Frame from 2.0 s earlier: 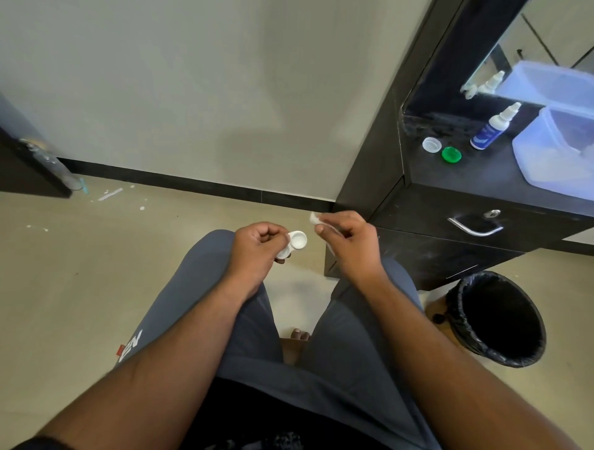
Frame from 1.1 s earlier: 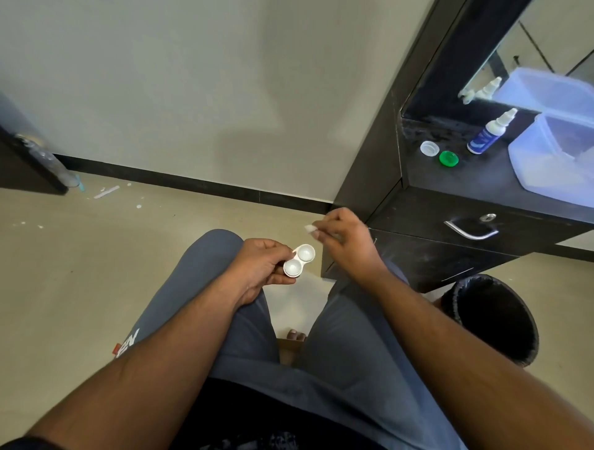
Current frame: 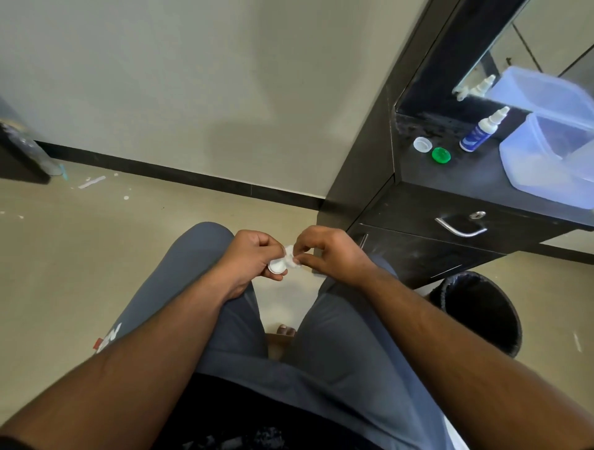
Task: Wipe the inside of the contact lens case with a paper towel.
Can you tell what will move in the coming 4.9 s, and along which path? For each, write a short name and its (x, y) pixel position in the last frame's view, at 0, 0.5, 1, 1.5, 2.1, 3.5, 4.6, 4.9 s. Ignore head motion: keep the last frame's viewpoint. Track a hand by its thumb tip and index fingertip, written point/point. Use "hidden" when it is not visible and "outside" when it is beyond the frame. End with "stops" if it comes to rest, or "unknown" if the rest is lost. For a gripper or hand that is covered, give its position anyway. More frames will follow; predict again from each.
white contact lens case: (282, 262) (283, 266) (284, 245) (289, 249) (290, 238) (297, 247) (286, 252) (289, 257)
small white paper towel: (291, 255) (293, 263) (293, 246) (292, 235) (305, 241) (300, 239) (294, 245) (297, 253)
left hand: (283, 252)/(285, 256) (278, 257)/(284, 261) (278, 237)/(283, 238) (284, 243)/(284, 258) (281, 236)/(280, 252) (296, 247)/(297, 256) (283, 242)/(288, 253) (287, 248)/(289, 259)
right hand: (296, 257)/(294, 253) (288, 255)/(284, 250) (300, 239)/(294, 241) (299, 231)/(295, 233) (296, 245)/(296, 246) (304, 246)/(301, 250) (298, 243)/(293, 239) (297, 242)/(292, 242)

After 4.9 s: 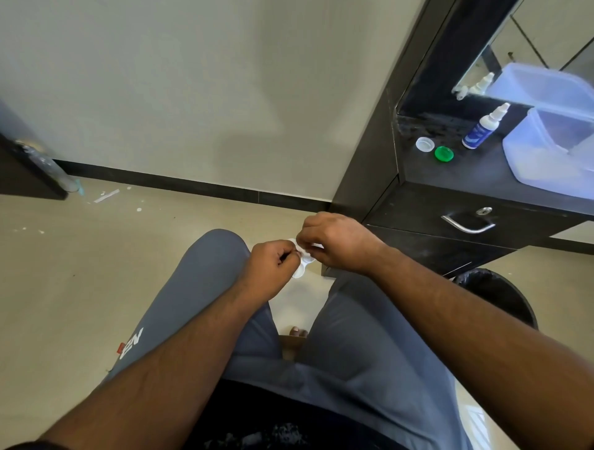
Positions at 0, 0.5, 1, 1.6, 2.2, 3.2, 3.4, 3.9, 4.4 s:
white contact lens case: (299, 260) (300, 242) (305, 247) (293, 239) (298, 248) (302, 253) (302, 250) (303, 245) (298, 240)
small white paper towel: (306, 255) (307, 232) (315, 243) (312, 242) (309, 270) (312, 249) (311, 247) (316, 242) (319, 233)
left hand: (296, 251)/(298, 261) (292, 242)/(291, 256) (305, 249)/(306, 254) (285, 241)/(296, 241) (293, 249)/(298, 258) (302, 266)/(307, 233) (304, 262)/(304, 239) (307, 254)/(300, 235) (299, 251)/(292, 229)
right hand: (305, 245)/(301, 245) (310, 238)/(311, 246) (311, 237)/(313, 244) (316, 244)/(314, 240) (304, 255)/(304, 251) (317, 250)/(315, 244) (319, 243)/(316, 241) (308, 244)/(303, 248) (321, 242)/(317, 237)

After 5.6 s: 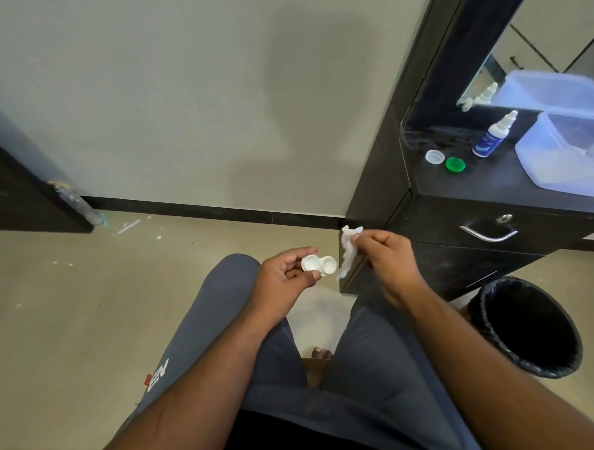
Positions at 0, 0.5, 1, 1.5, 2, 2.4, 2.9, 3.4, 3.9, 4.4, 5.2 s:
white contact lens case: (319, 264) (319, 263) (317, 262) (315, 275) (315, 279) (305, 263) (314, 264) (302, 256) (302, 251) (314, 257) (320, 268)
small white paper towel: (348, 248) (338, 284) (324, 289) (336, 288) (334, 282) (318, 277) (320, 251) (317, 268) (309, 278) (333, 258) (329, 248)
left hand: (319, 274)/(315, 249) (316, 265)/(299, 236) (310, 263)/(310, 246) (308, 266)/(308, 242) (309, 271)/(301, 238) (298, 259)/(286, 246) (309, 267)/(291, 244) (300, 260)/(285, 242) (302, 258)/(289, 243) (313, 263)/(302, 248) (317, 278)/(312, 262)
right hand: (354, 237)/(348, 240) (324, 257)/(322, 263) (327, 258)/(321, 266) (330, 260)/(328, 267) (321, 269)/(314, 269) (327, 262)/(320, 261) (326, 260)/(319, 257) (322, 267)/(316, 265) (320, 265)/(313, 265) (339, 259)/(331, 258) (337, 258)/(332, 253)

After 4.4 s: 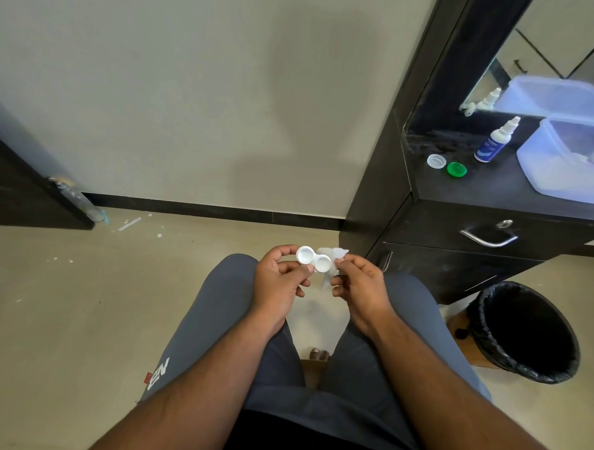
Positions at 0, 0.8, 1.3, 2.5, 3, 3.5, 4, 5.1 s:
white contact lens case: (314, 259) (319, 271) (326, 270) (315, 272) (317, 271) (313, 262) (306, 256) (307, 262)
small white paper towel: (333, 261) (329, 250) (334, 246) (326, 271) (326, 264) (331, 275) (320, 260) (321, 263)
left hand: (313, 265)/(302, 250) (317, 280)/(311, 264) (335, 282)/(321, 260) (322, 277)/(317, 253) (323, 279)/(317, 255) (314, 271)/(308, 249) (309, 263)/(304, 244) (310, 268)/(309, 251)
right hand: (339, 261)/(330, 260) (337, 261)/(332, 255) (342, 258)/(341, 249) (334, 265)/(324, 256) (336, 263)/(327, 253) (335, 265)/(330, 255) (326, 272)/(319, 262) (332, 272)/(323, 263)

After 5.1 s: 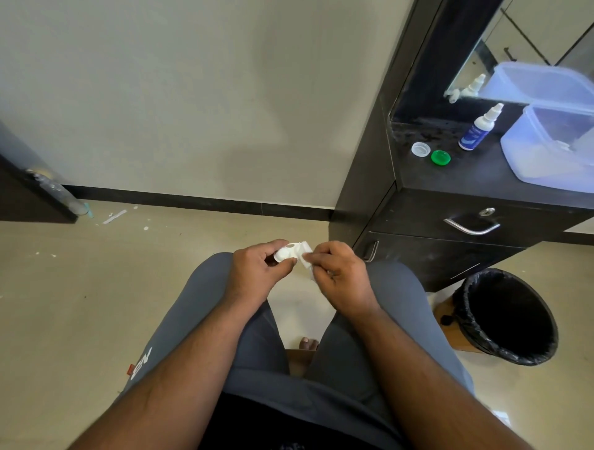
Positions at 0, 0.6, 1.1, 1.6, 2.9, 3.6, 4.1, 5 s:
white contact lens case: (291, 252) (299, 264) (303, 268) (304, 269) (294, 254) (301, 263) (306, 258) (301, 256)
small white paper towel: (304, 253) (310, 263) (314, 269) (314, 264) (317, 249) (315, 276) (321, 258) (320, 257)
left hand: (294, 259)/(292, 241) (304, 272)/(303, 251) (309, 274)/(309, 259) (309, 275)/(310, 259) (294, 260)/(293, 243) (312, 269)/(308, 249) (311, 273)/(308, 250) (306, 263)/(301, 244)
right hand: (315, 262)/(306, 253) (319, 266)/(307, 271) (322, 258)/(307, 259) (318, 261)/(310, 254) (323, 251)/(318, 249) (309, 255)/(306, 255) (321, 242)/(320, 243) (321, 254)/(318, 249)

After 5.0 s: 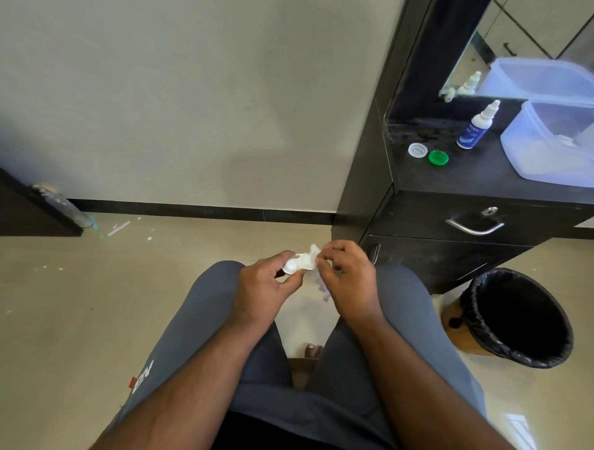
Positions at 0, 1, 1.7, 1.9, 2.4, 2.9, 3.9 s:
white contact lens case: (298, 264) (307, 278) (301, 280) (299, 277) (297, 270) (292, 270) (291, 280)
small white paper towel: (317, 264) (325, 284) (321, 296) (312, 298) (317, 292) (307, 277) (294, 282)
left hand: (303, 271)/(298, 251) (292, 265)/(295, 269) (294, 283)/(293, 287) (291, 279)/(292, 283) (289, 272)/(290, 278) (284, 272)/(284, 277) (280, 277)/(284, 285)
right hand: (318, 260)/(315, 256) (320, 263)/(320, 260) (305, 273)/(302, 268) (306, 269)/(305, 262) (310, 265)/(308, 259) (310, 270)/(304, 264) (301, 284)/(288, 280)

